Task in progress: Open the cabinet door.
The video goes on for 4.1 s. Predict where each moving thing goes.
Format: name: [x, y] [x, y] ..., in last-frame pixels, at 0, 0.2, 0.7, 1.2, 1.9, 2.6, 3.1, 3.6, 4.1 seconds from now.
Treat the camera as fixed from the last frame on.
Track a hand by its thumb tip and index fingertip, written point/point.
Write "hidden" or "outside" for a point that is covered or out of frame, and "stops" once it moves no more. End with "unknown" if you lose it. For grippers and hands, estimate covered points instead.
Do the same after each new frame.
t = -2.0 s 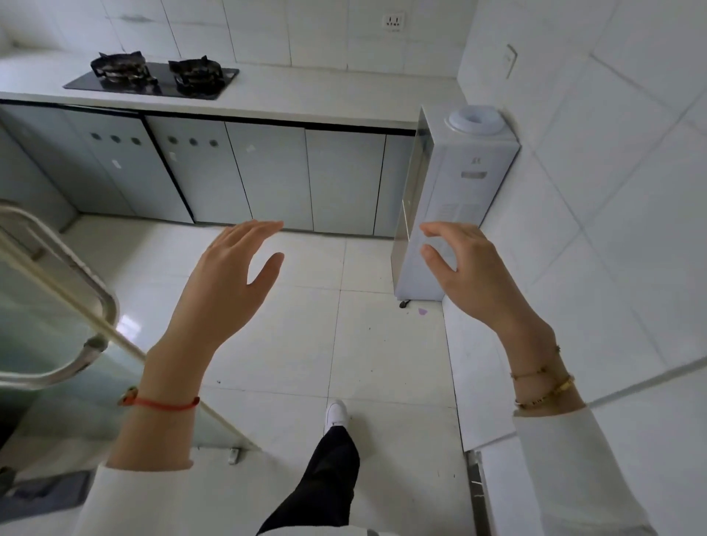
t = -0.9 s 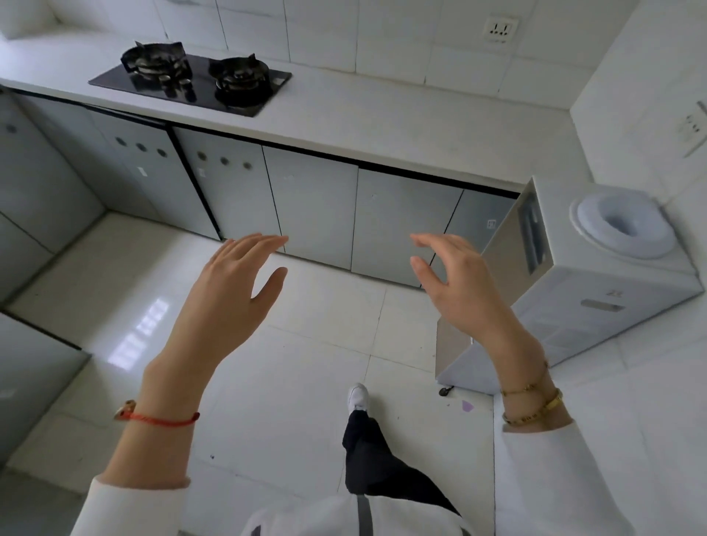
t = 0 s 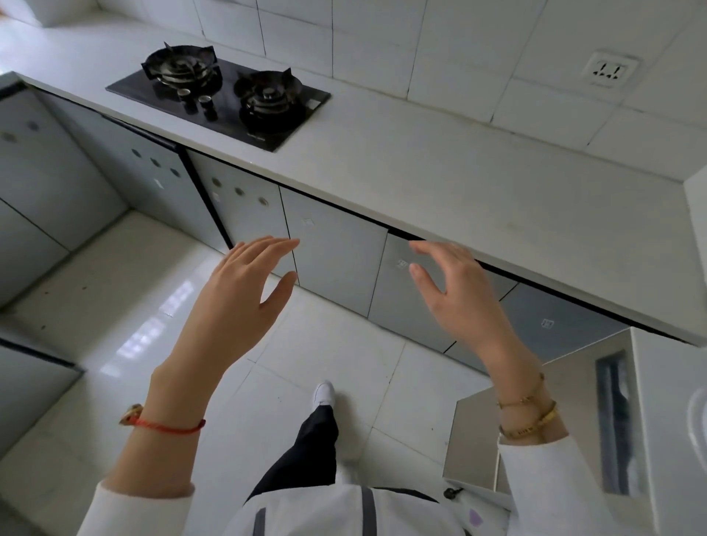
left hand: [292, 276]/[295, 243] [298, 229]/[300, 202] [305, 158]/[309, 137] [322, 161]/[325, 143] [326, 244]/[329, 232] [336, 279]/[340, 267] [365, 242]/[367, 227] [372, 226]/[375, 220] [361, 237]/[368, 232]
right hand: [414, 266]/[411, 245] [407, 223]/[404, 208] [394, 165]/[394, 154] [404, 161]/[402, 151] [389, 242]/[390, 231] [378, 270]/[380, 259] [384, 247]/[389, 235] [384, 243]/[389, 232] [378, 250]/[380, 235]

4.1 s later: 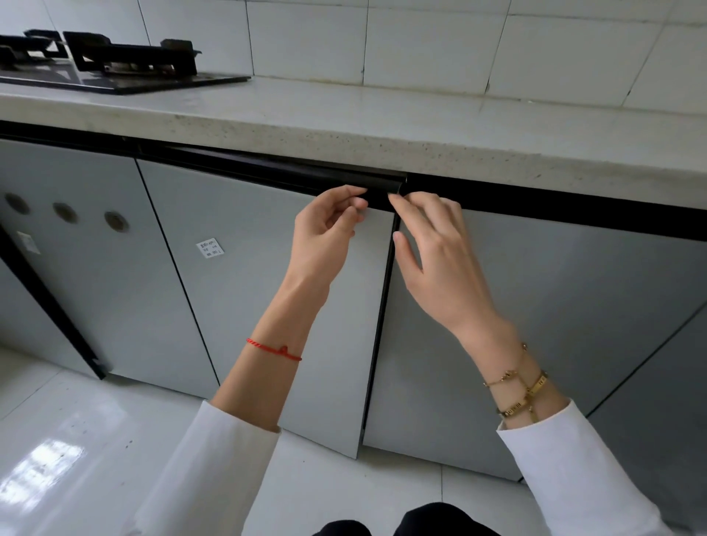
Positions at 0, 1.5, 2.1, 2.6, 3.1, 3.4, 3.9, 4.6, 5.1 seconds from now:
grey cabinet door with square sticker: [274, 298] [199, 364] [114, 404] [76, 385] [75, 385] [74, 391] [77, 350] stops
left hand: [349, 211]/[365, 191] [174, 382]/[98, 324] outside outside outside outside outside [296, 264]/[294, 219] [374, 245]/[371, 213]
right hand: [403, 231]/[398, 195] [192, 343]/[140, 292] outside outside outside outside outside [343, 254]/[355, 202] [422, 237]/[441, 196]

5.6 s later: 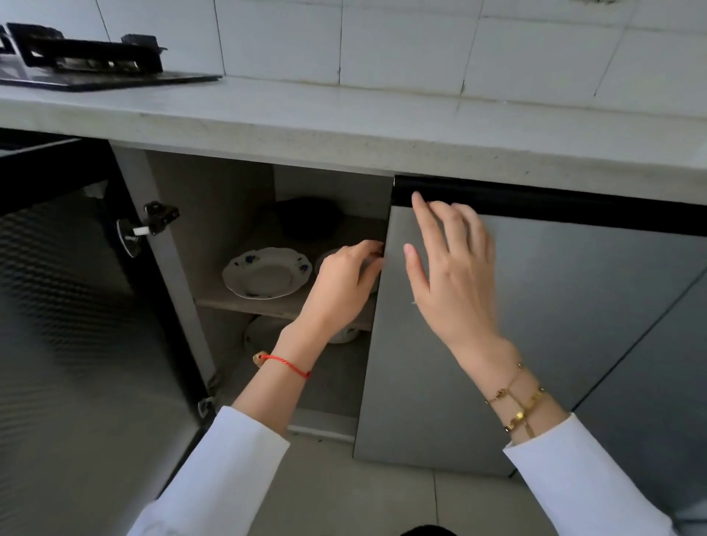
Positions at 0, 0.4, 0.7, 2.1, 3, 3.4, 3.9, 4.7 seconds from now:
grey cabinet door with torn sticker: [514, 326] [540, 413] [527, 425] [512, 445] [675, 534] outside outside outside
left hand: [380, 260]/[383, 244] [392, 297]/[390, 284] [403, 327]/[396, 317] [455, 414]/[433, 399] outside outside outside outside
right hand: [416, 240]/[428, 194] [424, 270]/[441, 211] [443, 287]/[459, 228] [459, 359]/[535, 290] outside unknown

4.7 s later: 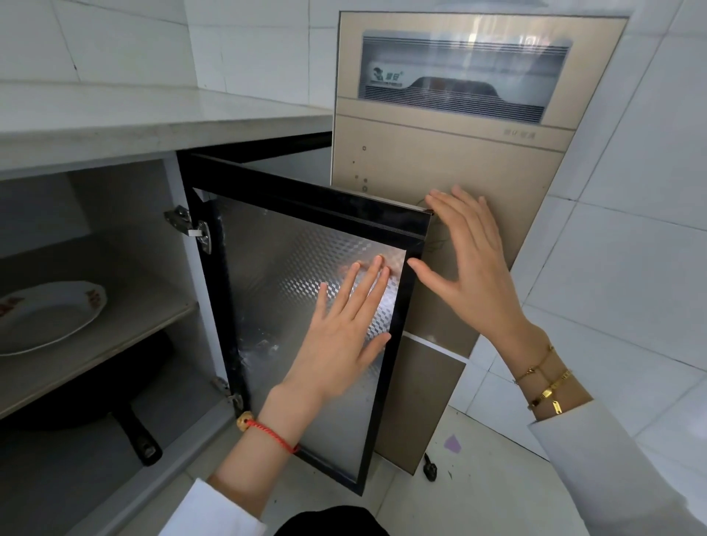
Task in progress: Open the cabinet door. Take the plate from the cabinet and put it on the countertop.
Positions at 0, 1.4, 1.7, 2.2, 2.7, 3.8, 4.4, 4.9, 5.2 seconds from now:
grey cabinet door with torn sticker: [304, 315] [308, 349] stops
left hand: [390, 331]/[381, 271] outside unknown
right hand: [414, 249]/[433, 197] outside outside outside outside outside outside outside outside

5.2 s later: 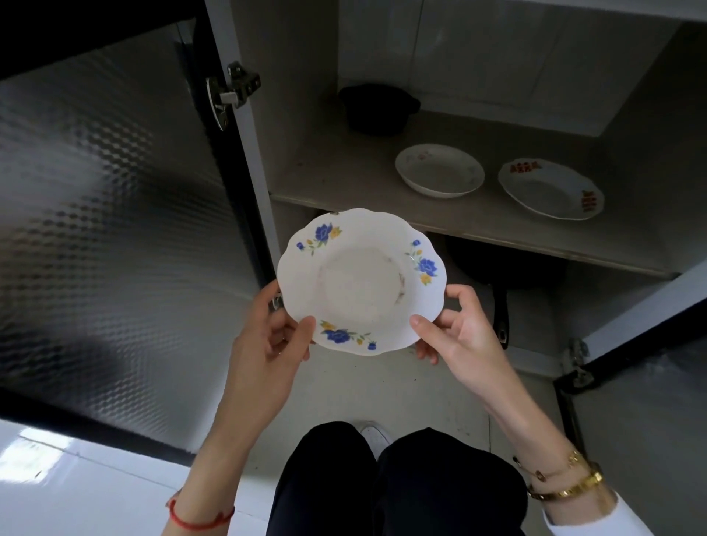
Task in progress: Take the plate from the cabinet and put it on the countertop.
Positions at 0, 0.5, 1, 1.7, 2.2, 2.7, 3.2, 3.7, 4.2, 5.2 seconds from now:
scalloped white plate with blue flowers: [361, 282] [362, 236] outside hidden hidden outside outside outside outside outside
left hand: [310, 320]/[291, 277] [311, 279]/[285, 235] outside unknown
right hand: [412, 318]/[428, 296] [415, 279]/[431, 255] outside unknown

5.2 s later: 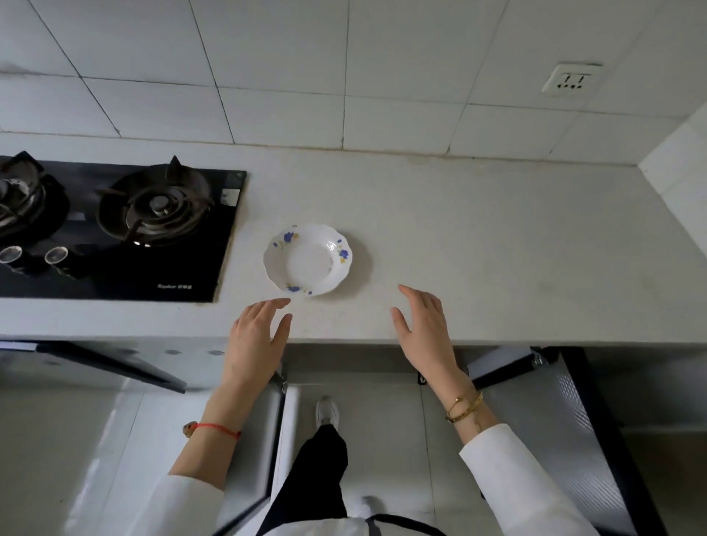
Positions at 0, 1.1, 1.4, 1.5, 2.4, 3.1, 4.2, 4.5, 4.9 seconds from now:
round white plate with pink flowers: hidden [371, 337] [371, 337] [371, 337] [369, 311] [367, 319] [360, 361] [360, 360] [360, 370]
left hand: [287, 317]/[287, 302] [330, 389]/[330, 375] [334, 368]/[334, 359] [336, 362]/[336, 352] [347, 304]/[338, 295] [345, 317]/[343, 308] [336, 359]/[333, 346] [336, 361]/[332, 347] [333, 378]/[329, 363]
right hand: [395, 307]/[403, 285] [403, 386]/[407, 371] [395, 367]/[399, 356] [394, 362]/[398, 351] [393, 313]/[398, 311] [392, 322]/[390, 324] [387, 362]/[384, 357] [389, 363]/[386, 357] [393, 376]/[389, 370]

